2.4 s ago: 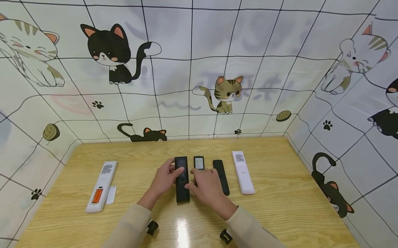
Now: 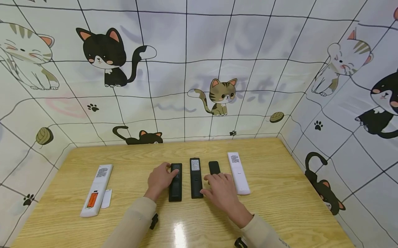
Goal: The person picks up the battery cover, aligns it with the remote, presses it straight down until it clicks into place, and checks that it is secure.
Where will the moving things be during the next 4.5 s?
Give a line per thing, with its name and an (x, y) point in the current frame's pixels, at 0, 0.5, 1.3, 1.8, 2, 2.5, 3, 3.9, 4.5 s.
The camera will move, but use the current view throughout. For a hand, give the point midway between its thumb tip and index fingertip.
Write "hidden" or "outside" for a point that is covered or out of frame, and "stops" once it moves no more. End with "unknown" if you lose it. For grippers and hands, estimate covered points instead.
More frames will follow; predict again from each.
white battery cover: (106, 199) (106, 199) (106, 199) (106, 199) (106, 199) (106, 199) (105, 199) (118, 199) (132, 194)
left hand: (176, 168) (173, 168) (139, 171) (101, 175) (94, 179) (92, 182) (94, 182) (97, 182) (101, 181)
right hand: (205, 186) (203, 188) (180, 191) (157, 203) (147, 206) (119, 209) (106, 210) (117, 196) (132, 192)

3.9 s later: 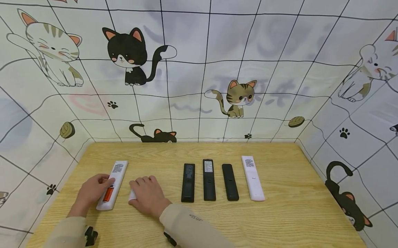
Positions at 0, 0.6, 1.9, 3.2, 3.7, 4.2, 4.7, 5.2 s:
white remote with orange batteries: (113, 185) (114, 185) (147, 174) (203, 184) stops
white battery cover: (132, 195) (146, 192) (189, 178) (211, 194) (206, 200) stops
left hand: (113, 177) (117, 177) (151, 165) (205, 174) stops
right hand: (132, 193) (146, 190) (186, 177) (210, 190) (206, 198) (207, 199) (208, 197) (208, 194)

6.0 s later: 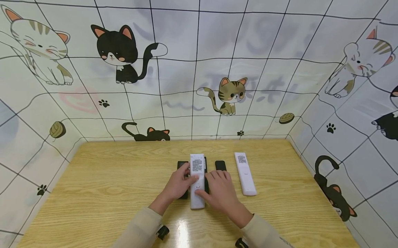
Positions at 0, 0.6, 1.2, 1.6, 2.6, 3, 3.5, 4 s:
white remote with orange batteries: (197, 181) (197, 182) (197, 182) (197, 181) (193, 184) (181, 180) (166, 177) (160, 177)
left hand: (200, 170) (199, 171) (200, 171) (200, 171) (195, 172) (182, 167) (166, 164) (160, 164)
right hand: (203, 184) (203, 185) (202, 186) (202, 185) (200, 186) (201, 186) (192, 189) (182, 196)

